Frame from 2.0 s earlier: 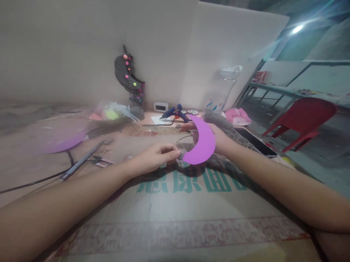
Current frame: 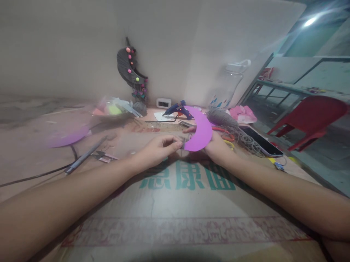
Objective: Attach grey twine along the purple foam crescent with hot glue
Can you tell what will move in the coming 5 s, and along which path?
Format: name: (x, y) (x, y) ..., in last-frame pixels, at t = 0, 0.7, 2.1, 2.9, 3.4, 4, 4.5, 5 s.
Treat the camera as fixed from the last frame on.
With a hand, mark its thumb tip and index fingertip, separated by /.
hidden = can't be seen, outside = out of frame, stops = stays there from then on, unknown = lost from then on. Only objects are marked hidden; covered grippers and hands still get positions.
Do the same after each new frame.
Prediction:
purple foam crescent: (203, 131) (192, 118) (192, 116) (185, 124) (186, 120) (183, 124) (185, 121) (212, 105)
grey twine strand: (183, 143) (180, 137) (179, 138) (178, 145) (177, 148) (176, 147) (177, 145) (194, 137)
left hand: (184, 143)/(180, 151) (181, 141)/(180, 141) (174, 132)/(170, 140) (182, 139)/(181, 141) (157, 122)/(160, 127) (169, 122)/(171, 128) (156, 121)/(160, 127) (159, 121)/(161, 129)
right hand: (189, 140)/(188, 133) (191, 133)/(194, 141) (192, 131)/(194, 141) (188, 139)/(192, 148) (191, 136)/(194, 147) (188, 137)/(192, 148) (189, 135)/(192, 146) (210, 118)/(208, 127)

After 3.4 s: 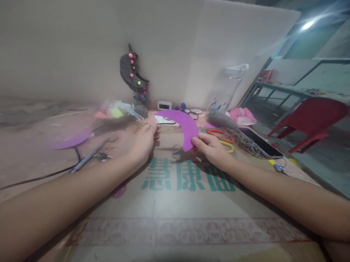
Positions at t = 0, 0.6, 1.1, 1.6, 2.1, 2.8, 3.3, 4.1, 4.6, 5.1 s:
purple foam crescent: (186, 122) (183, 126) (185, 123) (211, 107) (252, 76) (185, 127) (191, 118) stops
grey twine strand: (177, 149) (176, 148) (178, 147) (194, 138) (212, 150) (182, 143) (187, 144) stops
left hand: (158, 124)/(161, 129) (170, 124)/(171, 130) (157, 123)/(161, 129) (160, 123)/(162, 131) (159, 123)/(160, 134) (168, 130)/(170, 128) (173, 133)/(171, 135) (172, 133)/(175, 129) (174, 134)/(174, 136) (169, 132)/(174, 136)
right hand: (191, 138)/(194, 149) (188, 138)/(192, 149) (189, 137)/(193, 147) (210, 120)/(207, 129) (240, 97)/(239, 106) (193, 136)/(195, 144) (197, 130)/(200, 138) (196, 131)/(198, 138) stops

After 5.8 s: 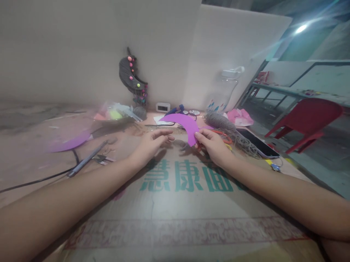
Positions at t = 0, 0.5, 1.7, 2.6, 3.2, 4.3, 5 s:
purple foam crescent: (188, 122) (187, 122) (189, 126) (194, 123) (195, 122) (193, 123) (182, 168)
left hand: (171, 136)/(173, 133) (170, 135)/(173, 135) (180, 149)/(181, 151) (174, 135)/(175, 139) (171, 132)/(167, 144) (179, 146)/(181, 145) (174, 137)/(172, 148)
right hand: (193, 133)/(196, 141) (193, 133)/(196, 141) (188, 142)/(188, 140) (188, 141)/(188, 143) (189, 140)/(190, 142) (189, 142)/(189, 143) (193, 145)/(188, 142)

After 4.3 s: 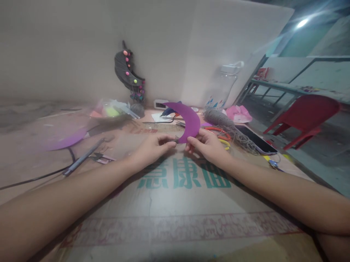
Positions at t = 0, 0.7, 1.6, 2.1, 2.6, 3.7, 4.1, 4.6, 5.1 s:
purple foam crescent: (191, 120) (179, 165) (181, 168) (181, 169) (181, 170) (177, 175) stops
small metal thread snips: (102, 158) (102, 158) (102, 158) (93, 159) (125, 112) (184, 145) (185, 146) (189, 141) (186, 145)
grey twine strand: (177, 139) (175, 139) (179, 157) (178, 156) (177, 155) (178, 165) stops
left hand: (177, 143)/(179, 142) (172, 134)/(170, 145) (173, 138)/(173, 149) unknown
right hand: (187, 139)/(188, 140) (191, 142)/(186, 139) (189, 121)/(186, 124) (79, 160)/(87, 154) (132, 116)/(125, 116) (193, 148)/(185, 141) (193, 148)/(184, 142) (195, 146)/(186, 138) (194, 147)/(185, 141)

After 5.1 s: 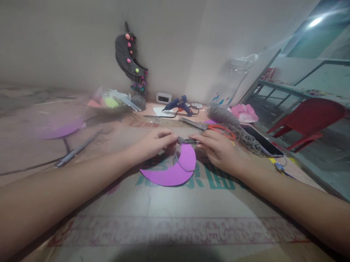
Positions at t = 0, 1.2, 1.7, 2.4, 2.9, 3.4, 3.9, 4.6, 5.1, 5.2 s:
small metal thread snips: (190, 142) (190, 143) (189, 144) (188, 145) (197, 134) (189, 144) (190, 144) (190, 145) (192, 142) (192, 141)
right hand: (199, 145)/(189, 138) (199, 145)/(188, 141) (199, 148)/(188, 138) (196, 149)/(187, 141) (202, 140)/(193, 129) (198, 148)/(189, 140) (198, 147)/(188, 140) (199, 147)/(188, 142) (200, 146)/(189, 138) (200, 145)/(189, 138)

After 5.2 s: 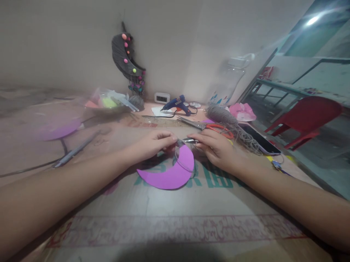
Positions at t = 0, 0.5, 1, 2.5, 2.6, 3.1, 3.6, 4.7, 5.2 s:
purple foam crescent: (177, 176) (177, 175) (176, 168) (175, 177) (175, 177) (176, 176) (176, 176) (176, 176) (176, 179)
small metal thread snips: (190, 140) (194, 139) (209, 147) (187, 145) (187, 145) (193, 138) (189, 143) (189, 141) (187, 146)
right hand: (198, 144)/(187, 138) (200, 142)/(191, 134) (200, 148)/(204, 159) (192, 147)/(188, 142) (191, 148)/(188, 143) (198, 140)/(191, 137) (194, 145)/(189, 142) (196, 143)/(190, 139) (192, 147)/(188, 143)

